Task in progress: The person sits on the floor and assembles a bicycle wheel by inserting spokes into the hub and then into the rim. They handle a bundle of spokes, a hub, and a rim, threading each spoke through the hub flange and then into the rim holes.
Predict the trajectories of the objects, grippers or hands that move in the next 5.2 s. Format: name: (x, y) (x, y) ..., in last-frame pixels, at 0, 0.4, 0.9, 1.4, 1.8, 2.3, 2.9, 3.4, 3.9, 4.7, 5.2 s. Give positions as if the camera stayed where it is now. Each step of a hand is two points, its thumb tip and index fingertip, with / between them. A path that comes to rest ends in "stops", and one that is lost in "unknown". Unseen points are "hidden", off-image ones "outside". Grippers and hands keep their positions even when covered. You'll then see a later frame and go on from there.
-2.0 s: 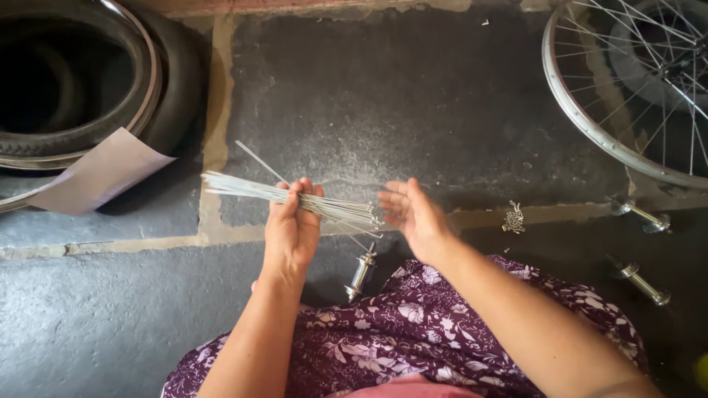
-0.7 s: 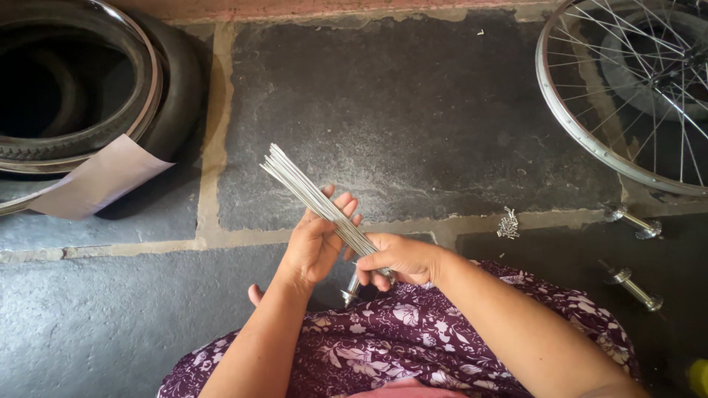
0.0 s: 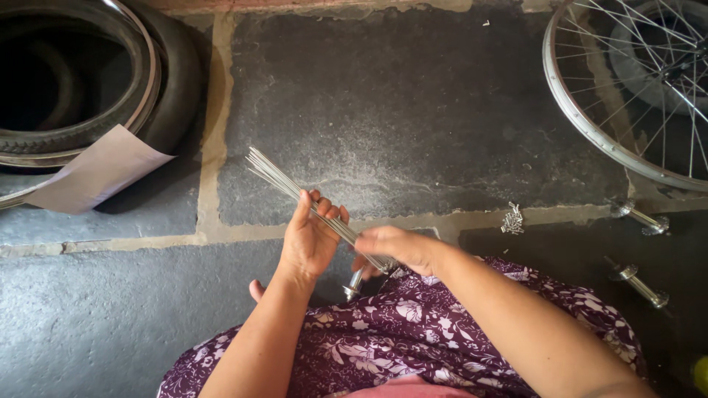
bundle of silver spokes: (319, 211) (325, 202) (343, 217) (449, 149) (490, 220) (483, 226) (420, 176) stops
silver wheel hub: (355, 282) (355, 282) (355, 282) (355, 282) (355, 282) (355, 282) (355, 282) (355, 282) (355, 282) (270, 260) (239, 189)
silver wheel hub: (642, 217) (642, 217) (642, 217) (642, 217) (642, 217) (642, 217) (642, 217) (642, 217) (642, 217) (475, 222) (443, 221)
left hand: (301, 193)/(315, 198) (283, 193)/(321, 181) (294, 199)/(333, 189) (269, 220)/(294, 206) (282, 221)/(300, 209) (288, 228)/(301, 215) (290, 233)/(302, 218) (233, 217)/(251, 204) (225, 220)/(243, 207) (276, 272)/(264, 261) (251, 195)/(255, 187)
right hand: (356, 245)/(348, 251) (362, 256)/(356, 247) (364, 252)/(353, 242) (452, 201)/(450, 194) (477, 233)/(480, 233) (477, 250)/(500, 243) (463, 224)/(486, 203) (420, 210)/(429, 192) (516, 243)/(519, 234) (491, 219)/(524, 184) (443, 189)/(449, 184)

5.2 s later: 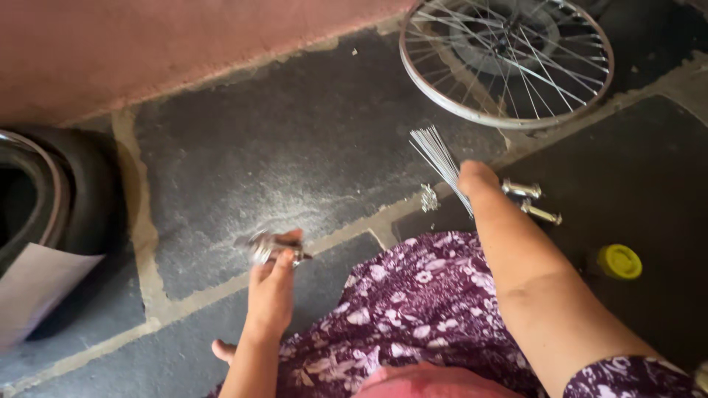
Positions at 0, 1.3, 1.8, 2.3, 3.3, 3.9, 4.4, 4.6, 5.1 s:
silver wheel hub: (277, 250) (250, 232) (240, 241) (203, 241) (205, 243) (211, 244) (235, 249) stops
single silver spoke: hidden (332, 184) (306, 185) (267, 259) (257, 292) (265, 300) hidden hidden hidden
single silver spoke: hidden (338, 174) (298, 167) (272, 242) (266, 268) (274, 275) (307, 216) (305, 235) (296, 238)
left hand: (289, 253)/(290, 242) (267, 232)/(248, 219) (263, 239)/(240, 228) (229, 237)/(205, 230) (233, 242)/(202, 230) (236, 248)/(207, 234) (255, 249)/(233, 234) (255, 249)/(230, 239) (249, 254)/(240, 227)
right hand: (461, 179)/(463, 173) (343, 174)/(335, 171) (306, 190)/(296, 179) (262, 278)/(256, 269) (264, 321)/(257, 306) (272, 321)/(266, 314) (298, 249)/(292, 237) (292, 269)/(284, 257) (300, 260)/(292, 251)

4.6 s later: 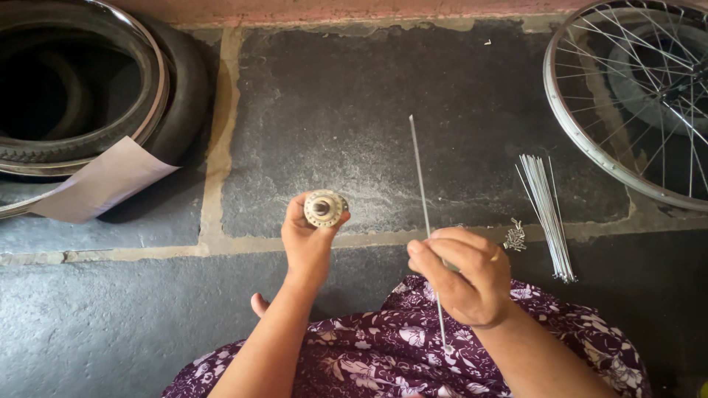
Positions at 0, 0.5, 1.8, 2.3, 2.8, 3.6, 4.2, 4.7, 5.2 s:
silver wheel hub: (325, 208) (331, 210) (325, 218) (327, 212) (317, 206) (338, 224) (334, 213) (334, 216) (327, 219)
single silver spoke: (428, 232) (411, 229) (367, 258) (378, 282) (385, 277) (372, 230) (376, 221) (389, 245) (404, 273)
left hand: (344, 215)/(325, 197) (342, 220)/(341, 191) (343, 216)/(325, 197) (342, 214)/(322, 193) (335, 208)/(315, 190) (348, 228)/(340, 204) (345, 222)/(341, 197) (339, 225)/(337, 199) (335, 226)/(331, 200)
right hand: (400, 257)/(406, 246) (404, 250)/(407, 241) (434, 375)/(435, 376) (422, 372)/(426, 371) (428, 363)/(429, 366) (382, 256)/(372, 244) (385, 237)/(383, 231) (443, 240)/(435, 229) (458, 369)/(461, 359)

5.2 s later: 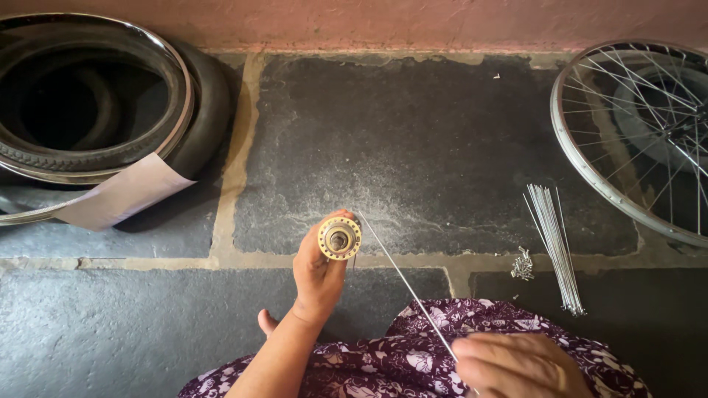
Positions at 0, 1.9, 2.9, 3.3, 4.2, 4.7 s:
silver wheel hub: (340, 237) (345, 253) (311, 227) (318, 223) (327, 227) (324, 230)
single silver spoke: (355, 258) (379, 272) (351, 254) (353, 251) hidden hidden
single silver spoke: (412, 292) (369, 276) (351, 257) (344, 250) hidden hidden
single silver spoke: hidden hidden hidden hidden (510, 271) (375, 320)
left hand: (346, 243)/(344, 219) (348, 255)/(344, 236) (324, 234)/(305, 211) (328, 230)/(314, 208) (334, 238)/(321, 213) (333, 235)/(321, 217)

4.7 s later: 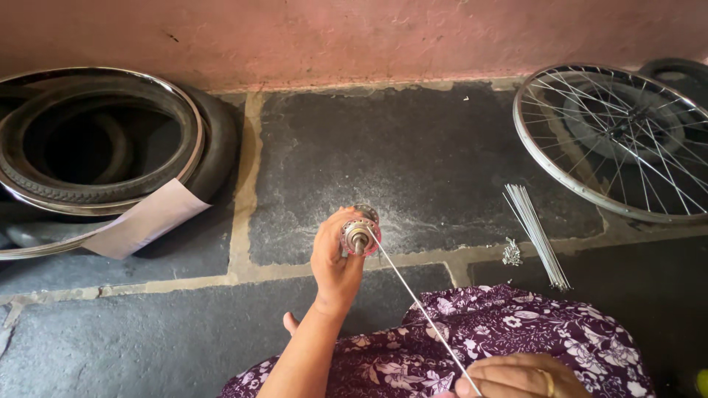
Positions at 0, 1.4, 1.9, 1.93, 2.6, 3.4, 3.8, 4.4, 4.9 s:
single silver spoke: (425, 313) (419, 296) (364, 198) (364, 198) hidden hidden hidden hidden hidden
single silver spoke: hidden hidden hidden hidden hidden (491, 270) (411, 292) (412, 292) (361, 218)
left hand: (368, 238)/(358, 220) (375, 247)/(367, 231) (366, 246)/(361, 225) (362, 247)/(358, 224) (350, 242)/(332, 210) (351, 237)/(321, 210) (349, 237)/(324, 214) (352, 240)/(338, 220) (359, 250)/(353, 227)
right hand: outside/(468, 392) (423, 320)/(417, 289) (519, 227)/(525, 217) (525, 237)/(533, 228) (553, 243)/(557, 244) (495, 280)/(484, 264) (473, 387)/(467, 361) (462, 382)/(459, 356) (394, 255)/(400, 214)

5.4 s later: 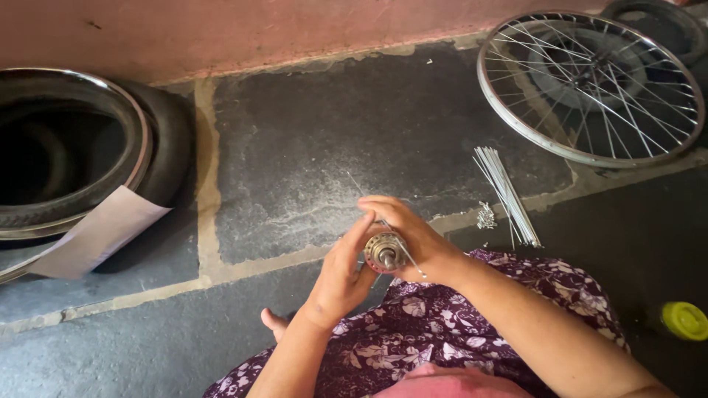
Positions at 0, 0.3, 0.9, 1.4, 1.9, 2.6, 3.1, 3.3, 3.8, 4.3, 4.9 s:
silver wheel hub: (384, 251) (375, 233) (370, 222) (313, 209) (313, 207) (322, 209) (315, 201) (312, 199) (310, 198) (321, 201) (321, 204)
single silver spoke: (393, 234) (395, 211) (401, 165) hidden hidden hidden hidden hidden hidden hidden hidden
single silver spoke: hidden hidden hidden hidden hidden hidden (491, 154) (480, 227) (380, 270) (372, 272) (274, 191)
left hand: (373, 263)/(371, 218) (361, 247)/(364, 209) (375, 242)/(356, 210) (321, 223)/(300, 205) (321, 224)/(299, 207) (326, 220)/(310, 206) (325, 215)/(304, 197) (326, 214)/(304, 194) (328, 212)/(304, 194) (337, 220)/(316, 197) (326, 224)/(312, 200)
right hand: (374, 269)/(365, 206) (372, 239)/(376, 212) (367, 220)/(375, 192) (479, 191)/(485, 173) (503, 226)/(508, 221) (512, 214)/(518, 206) (489, 189)/(484, 179) (485, 255)/(473, 237) (414, 357)/(420, 323) (382, 340)/(387, 306) (498, 183)/(499, 177)

